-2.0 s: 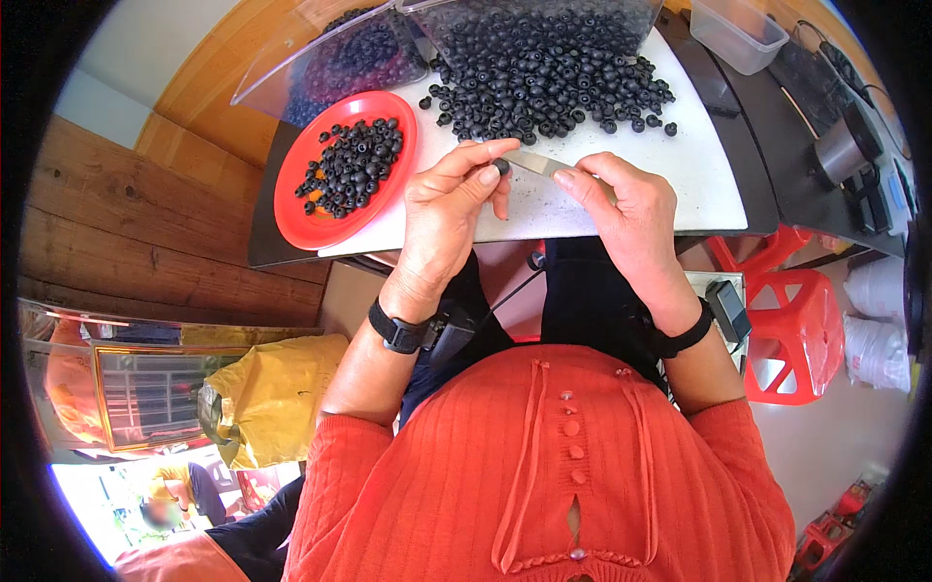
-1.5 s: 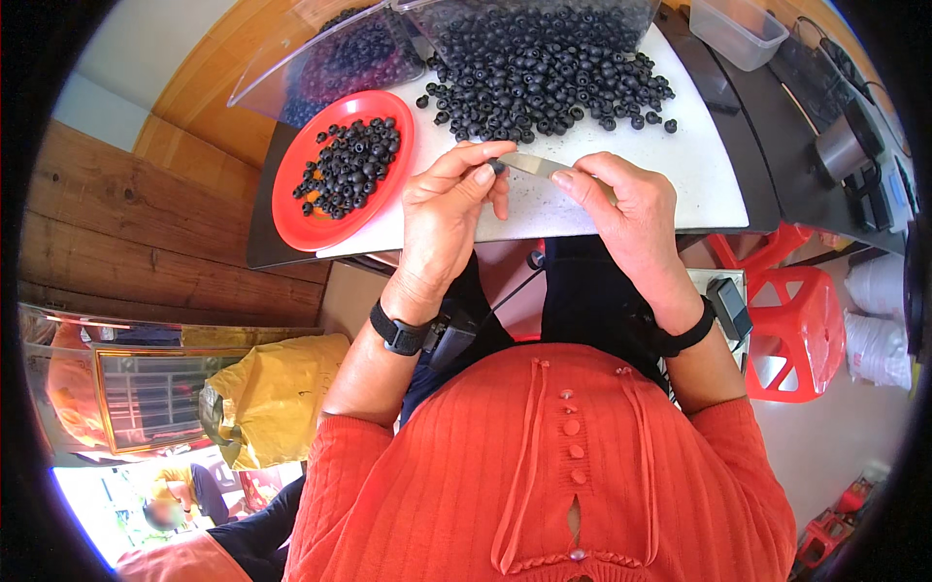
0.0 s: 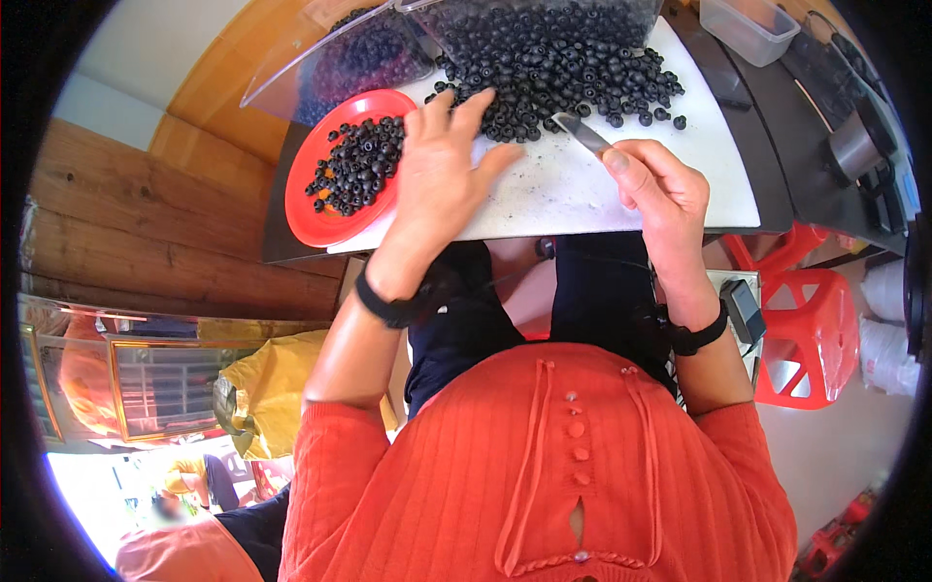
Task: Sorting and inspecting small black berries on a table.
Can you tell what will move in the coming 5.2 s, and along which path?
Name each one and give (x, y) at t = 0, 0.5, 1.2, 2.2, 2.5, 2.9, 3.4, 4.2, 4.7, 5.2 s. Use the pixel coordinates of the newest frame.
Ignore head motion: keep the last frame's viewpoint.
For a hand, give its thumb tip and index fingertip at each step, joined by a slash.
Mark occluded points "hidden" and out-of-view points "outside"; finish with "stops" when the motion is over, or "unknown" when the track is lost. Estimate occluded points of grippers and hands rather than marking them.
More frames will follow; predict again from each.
small metal knife: (588, 138) (597, 127) (579, 137) (564, 150) (560, 149) (557, 159) (553, 165) stops
left hand: (512, 150)/(484, 90) (555, 163)/(535, 111) (496, 166)/(492, 146) (495, 170)/(497, 160) (502, 170)/(502, 157) (497, 170)/(509, 155) (496, 168)/(511, 142) (500, 169)/(515, 146) stops
right hand: (607, 158)/(602, 159) (615, 150)/(607, 154) (599, 155)/(600, 160) (586, 163)/(591, 166) (585, 162)/(591, 164) (577, 169)/(586, 174) (573, 174)/(590, 181) (572, 180)/(593, 188) (570, 182)/(593, 188) (578, 179)/(590, 182)

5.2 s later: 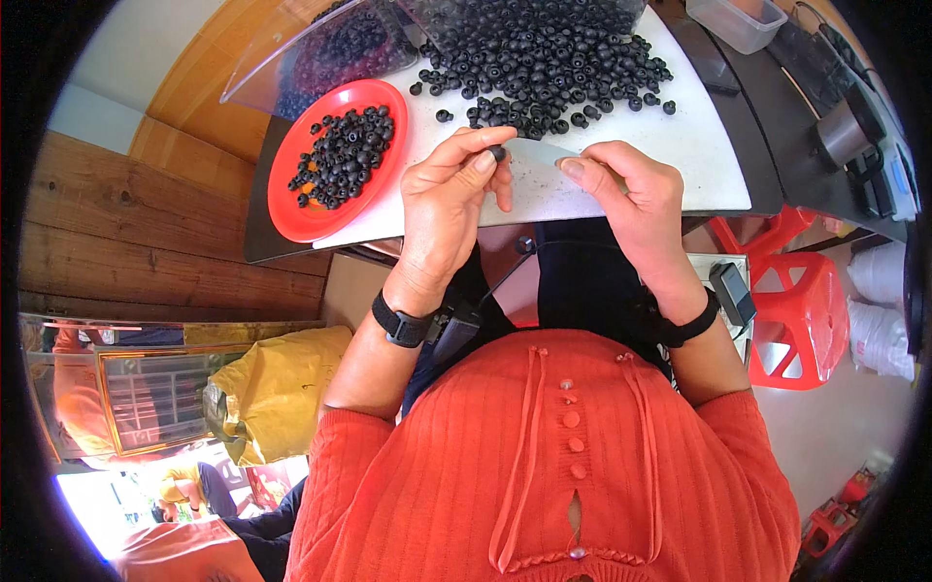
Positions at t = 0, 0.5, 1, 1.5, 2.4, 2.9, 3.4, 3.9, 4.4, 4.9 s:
small metal knife: (548, 154) (540, 164) (581, 140) (582, 147) (559, 159) (550, 157) stops
small black berry: (444, 116) (444, 116) (444, 116) hidden hidden hidden (497, 157) stops
left hand: (491, 155)/(510, 131) (494, 154)/(511, 135) (404, 131)/(406, 112) (446, 150)/(464, 138) (458, 155)/(461, 141) (460, 171)/(466, 155) (492, 162)/(505, 141) (487, 162)/(505, 136) stops
right hand: (571, 164)/(582, 168) (563, 172)/(580, 172) (603, 157)/(599, 157) (607, 161)/(604, 161) (583, 172)/(587, 167) (580, 170)/(585, 168) (569, 168)/(582, 170) stops

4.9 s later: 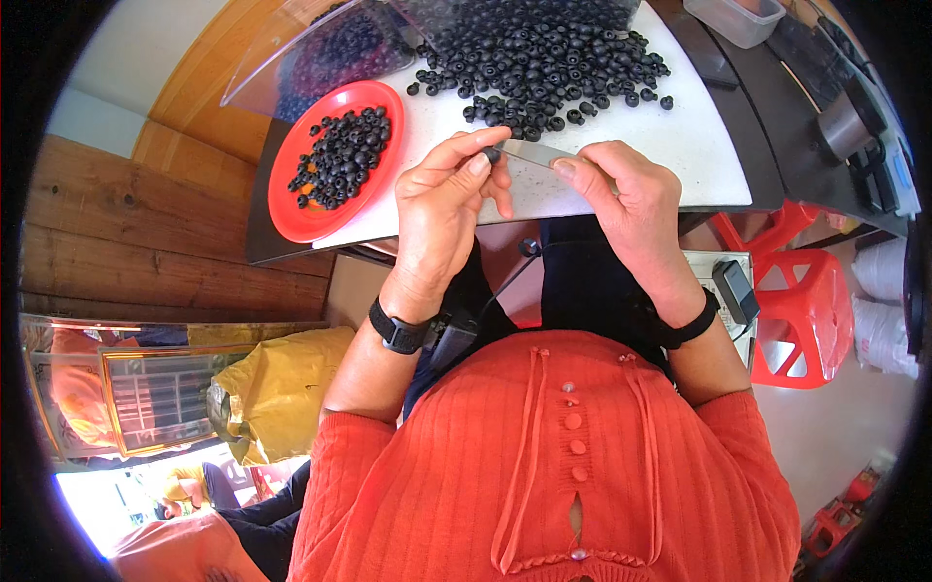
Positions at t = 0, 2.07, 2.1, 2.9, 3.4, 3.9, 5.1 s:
small metal knife: (542, 154) (540, 158) (540, 158) (546, 151) (542, 151) (570, 145) (573, 138)
small black berry: (469, 113) (469, 113) (469, 113) (469, 113) (469, 113) (469, 113) (493, 147)
left hand: (484, 158)/(504, 132) (487, 162)/(506, 135) (486, 162)/(506, 135) (490, 158)/(510, 131) (489, 155)/(508, 129) (343, 124)/(348, 103) (492, 153)/(492, 136)
right hand: (563, 166)/(583, 171) (562, 167)/(586, 175) (562, 167)/(585, 176) (570, 163)/(584, 172) (566, 162)/(586, 171) (592, 163)/(596, 164) (599, 158)/(602, 168)

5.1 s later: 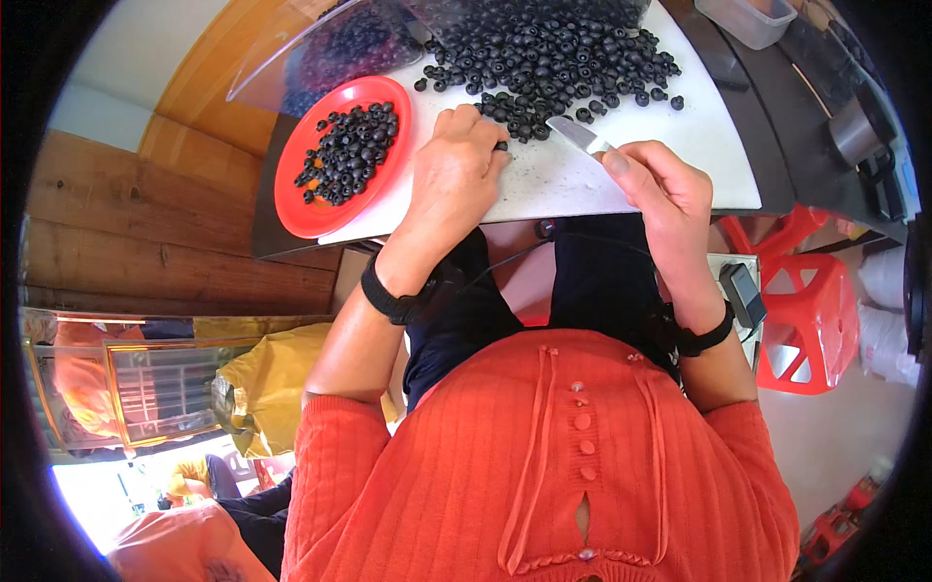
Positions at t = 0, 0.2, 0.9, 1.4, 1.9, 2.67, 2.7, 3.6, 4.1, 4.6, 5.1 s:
small metal knife: (582, 138) (569, 140) (548, 145) (549, 149) (549, 161) (553, 157) (558, 155) (583, 121) (578, 111) (567, 110) (539, 135)
small black berry: hidden hidden hidden hidden hidden hidden hidden (478, 110) (485, 120) (494, 132) (504, 147)
left hand: (500, 151)/(501, 134) (500, 152)/(505, 133) (500, 156)/(512, 126) (506, 156)/(519, 129) (503, 156)/(519, 134) (506, 153)/(522, 131) (506, 151)/(521, 130) (481, 117)/(473, 104) (471, 139)/(467, 132) (468, 142)/(466, 136) (493, 150)/(507, 131)
right hand: (608, 159)/(611, 168) (595, 156)/(605, 171) (572, 154)/(597, 172) (573, 158)/(599, 175) (572, 166)/(597, 178) (582, 165)/(603, 172) (587, 165)/(605, 172) (610, 144)/(605, 152) (608, 139)/(606, 134) (591, 128)/(593, 116) (555, 140)/(573, 151)

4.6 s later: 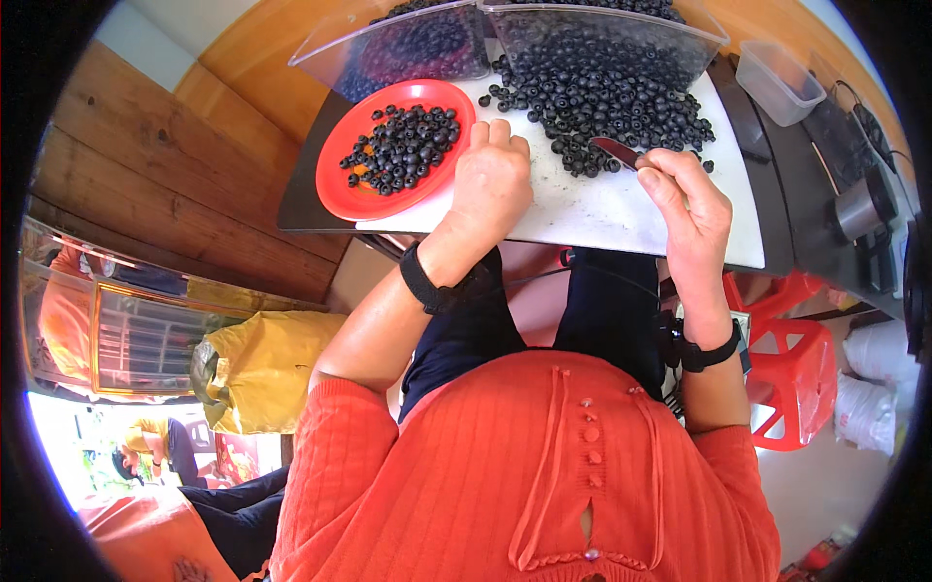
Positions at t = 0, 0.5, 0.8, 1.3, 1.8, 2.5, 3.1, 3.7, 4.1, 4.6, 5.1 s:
small metal knife: (622, 154) (590, 170) (586, 174) (582, 175) (579, 178) (586, 172) (653, 140) (618, 156) (608, 160) (600, 168) (588, 160)
small black berry: hidden hidden hidden hidden hidden hidden hidden (534, 174) (536, 169) (522, 170) (522, 159)
left hand: (516, 163)/(516, 156) (547, 175)/(561, 161) (549, 179)/(565, 157) (549, 176)/(564, 155) (549, 178)/(564, 160) (534, 177)/(550, 154) (568, 171)/(573, 138) (524, 186)/(519, 158) (538, 176)/(534, 162) (527, 177)/(524, 167) (519, 165)/(516, 156)
right hand: (640, 174)/(642, 165) (605, 178)/(615, 191) (602, 178)/(617, 196) (597, 181)/(618, 203) (595, 182)/(618, 204) (600, 185)/(613, 198) (668, 168)/(655, 168) (640, 175)/(641, 175) (629, 177)/(634, 177) (624, 182)/(631, 182) (602, 167)/(622, 174)

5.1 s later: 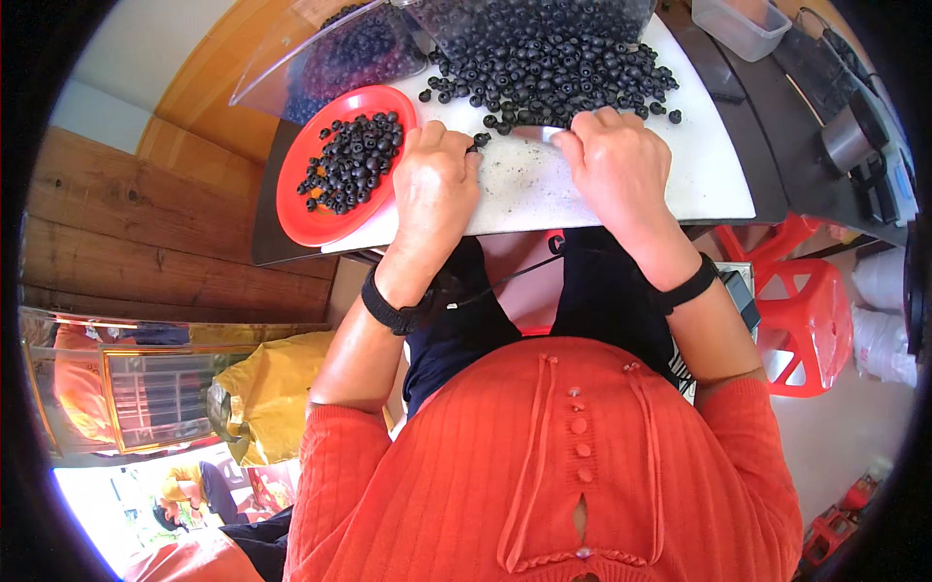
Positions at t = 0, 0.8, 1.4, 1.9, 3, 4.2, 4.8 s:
small metal knife: (542, 135) (542, 144) (551, 143) (550, 146) (546, 153) (548, 153) (570, 141)
small black berry: (473, 148) (479, 150) (483, 152) (501, 148) (506, 156) (506, 155) (403, 134)
left hand: (472, 156)/(467, 146) (479, 164)/(477, 155) (479, 156)/(480, 143) (487, 147)/(507, 129) (502, 157)/(520, 130) (501, 158)/(517, 132) (402, 144)/(411, 116)
right hand: (559, 140)/(581, 143) (566, 147)/(593, 151) (575, 146)/(590, 149) (574, 153)/(591, 157) (565, 157)/(590, 169) (567, 155)/(592, 167) (591, 155)/(598, 158)

